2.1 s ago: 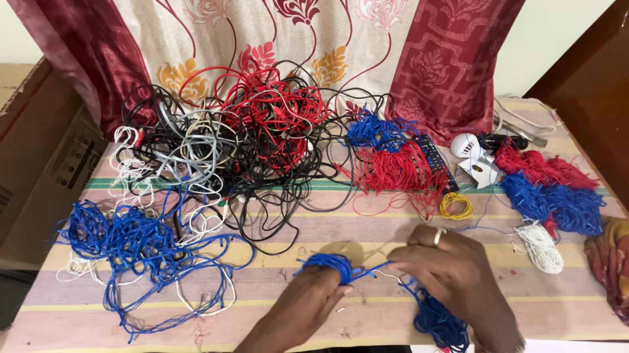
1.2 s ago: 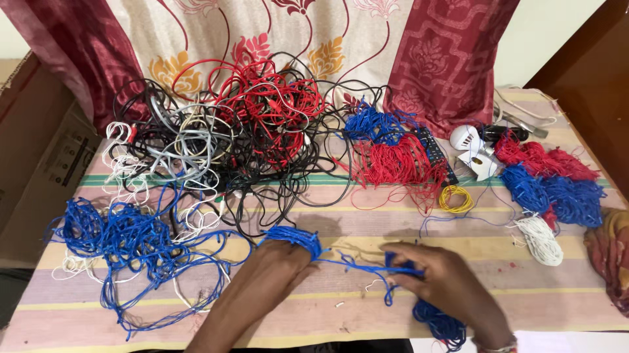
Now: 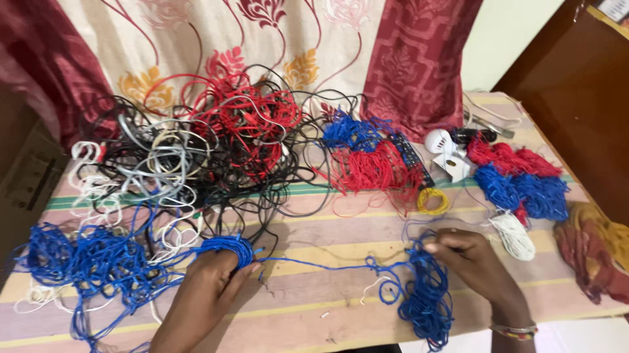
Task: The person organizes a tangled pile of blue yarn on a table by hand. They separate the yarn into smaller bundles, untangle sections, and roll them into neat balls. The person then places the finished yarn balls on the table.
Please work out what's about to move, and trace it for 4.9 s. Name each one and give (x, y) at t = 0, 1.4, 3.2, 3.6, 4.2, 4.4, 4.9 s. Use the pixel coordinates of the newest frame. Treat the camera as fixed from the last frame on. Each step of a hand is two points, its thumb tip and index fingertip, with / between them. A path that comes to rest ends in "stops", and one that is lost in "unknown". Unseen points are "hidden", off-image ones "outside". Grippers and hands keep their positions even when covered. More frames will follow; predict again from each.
wound blue yarn ball: (228, 249) (226, 258) (156, 258) (287, 265) (318, 298) (330, 313) (299, 263)
small loose tangle of blue yarn: (428, 294) (416, 293) hidden (430, 270) stops
left hand: (255, 268)/(236, 273) (256, 273)/(250, 274) (196, 264)/(193, 268) (308, 276)/(311, 274) (332, 327)/(333, 320) (325, 330)/(340, 333) (316, 284)/(313, 279)
right hand: (431, 248)/(451, 261) (429, 247)/(423, 253) unknown

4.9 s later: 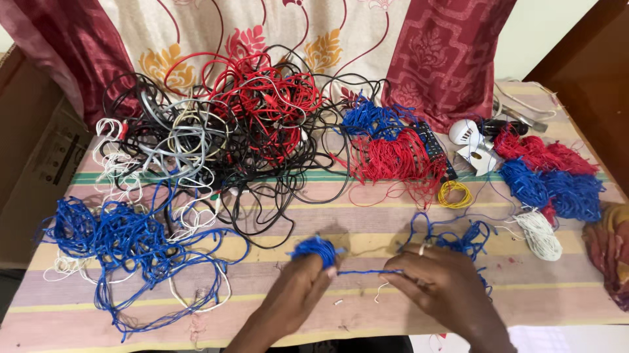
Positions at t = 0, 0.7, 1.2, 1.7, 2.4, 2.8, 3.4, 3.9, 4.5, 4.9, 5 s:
wound blue yarn ball: (316, 251) (317, 229) (306, 253) (304, 257) (296, 256) (245, 244) (290, 250) (352, 312) (300, 266) (292, 263) (286, 260)
small loose tangle of blue yarn: (462, 250) (462, 250) (443, 266) (444, 270) (409, 246) (442, 265) (431, 247) (431, 247) (404, 244) (426, 275) (426, 281)
left hand: (332, 273)/(329, 269) (341, 256)/(343, 243) (326, 275)/(315, 274) (327, 276)/(313, 279) (320, 271)/(307, 277) (270, 253)/(270, 251) (315, 276)/(313, 264) (368, 311)/(371, 283) (323, 287)/(307, 290) (316, 274)/(299, 283) (308, 269)/(298, 276)
right hand: (385, 280)/(387, 266) (352, 292)/(353, 277) (375, 275)/(371, 253) (356, 274)/(364, 257) (462, 244)/(446, 247) outside (368, 292)/(367, 282) (354, 286)/(349, 280) (377, 298)/(386, 275) (421, 290)/(418, 287) (449, 293)/(447, 287)

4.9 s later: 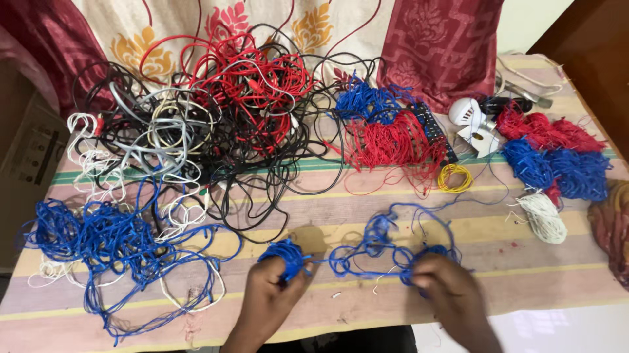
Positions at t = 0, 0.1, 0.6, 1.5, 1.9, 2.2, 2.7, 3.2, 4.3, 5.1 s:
wound blue yarn ball: (284, 258) (278, 255) (241, 249) (221, 244) (160, 252) (236, 252) (283, 246) (342, 302) (300, 242) (301, 245)
small loose tangle of blue yarn: (425, 265) (424, 270) (430, 271) (420, 267) (426, 277) (437, 294) stops
left hand: (310, 268)/(292, 279) (301, 264)/(291, 271) (262, 256)/(263, 250) (245, 249)/(245, 245) (190, 244)/(193, 246) (263, 264)/(263, 256) (311, 271)/(304, 263) (345, 311)/(351, 292) (323, 274)/(318, 259) (312, 248)/(323, 251)
right hand: (419, 279)/(417, 276) (448, 280)/(446, 275) (569, 234)/(578, 214) (443, 276)/(438, 271) unknown

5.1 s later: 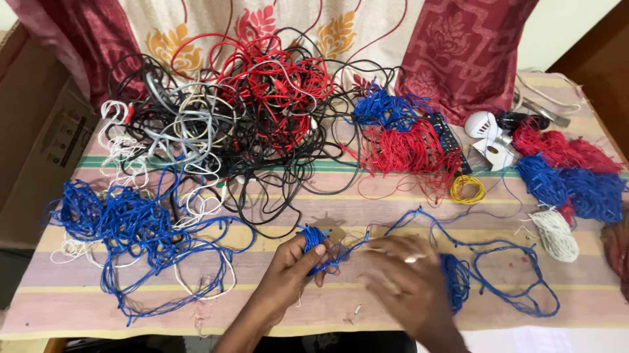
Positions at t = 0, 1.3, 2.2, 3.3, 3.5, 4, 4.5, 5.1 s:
wound blue yarn ball: (313, 243) (345, 274) (327, 248) (344, 265) (366, 289) (336, 249) (369, 280) (320, 222)
left hand: (324, 247)/(334, 250) (358, 308)/(353, 301) (344, 276)/(336, 269) (356, 294)/(361, 279) (371, 322)/(377, 314) (352, 273)/(352, 261) (375, 311)/(384, 311) (328, 234)/(337, 240)
right hand: (369, 275)/(370, 247) (386, 249)/(380, 240) (412, 277)/(413, 266) (391, 282)/(395, 269) (380, 267)/(381, 258) (372, 302)/(376, 291) (403, 260)/(405, 238) (296, 294)/(301, 285)

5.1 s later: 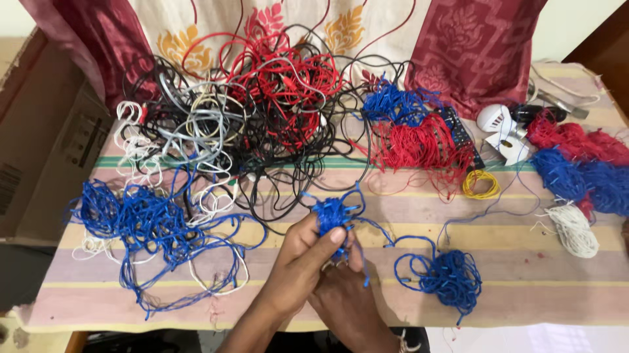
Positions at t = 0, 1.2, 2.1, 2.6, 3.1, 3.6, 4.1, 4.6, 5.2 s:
wound blue yarn ball: (332, 220) (290, 212) (338, 260) (340, 235) (382, 294) (344, 242) (325, 240) (293, 234) (314, 246)
small loose tangle of blue yarn: (451, 278) (451, 278) (451, 278) (429, 275) (412, 273) (400, 271) (402, 286) (496, 248) (513, 270)
left hand: (341, 231)/(349, 238) (297, 219)/(313, 217) (339, 279)/(353, 254) (358, 261)/(354, 246) (383, 329)/(399, 312) (368, 272)/(363, 261) (351, 266)/(331, 265) (321, 250)/(306, 258) (339, 266)/(324, 270)
right hand: (309, 290)/(313, 282) (366, 290)/(369, 281) (369, 262)/(363, 265) (418, 282)/(418, 267) (391, 256)/(386, 257) (379, 282)/(383, 253) (400, 275)/(406, 263) (578, 260)/(569, 261) (407, 279)/(418, 244)

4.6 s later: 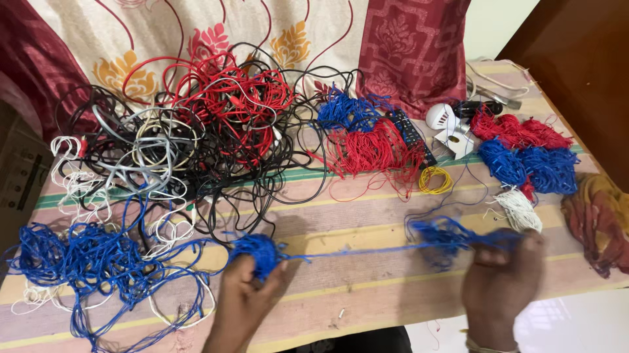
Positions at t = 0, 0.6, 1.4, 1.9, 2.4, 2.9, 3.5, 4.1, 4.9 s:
wound blue yarn ball: (255, 254) (278, 263) (353, 315) (307, 265) (295, 267) (266, 263) (243, 262) (240, 261) (287, 266)
small loose tangle of blue yarn: (452, 240) (467, 260) (467, 260) (467, 260) (467, 260) (456, 264) (482, 269) (471, 272) (466, 264)
left hand: (286, 265)/(270, 276) (306, 279)/(290, 286) (360, 346)/(376, 331) (339, 295)/(330, 276) (320, 285)/(303, 290) (295, 268)/(282, 277) (270, 261)/(265, 266) (265, 261)/(260, 261) (307, 275)/(302, 272)
right hand: (522, 242)/(515, 244) (372, 283)/(378, 247) (345, 278)/(339, 271) (358, 293)/(354, 275) (377, 279)/(390, 255) (475, 252)/(477, 260) (420, 252)/(434, 231) (447, 222)/(443, 222) (332, 297)/(331, 247)

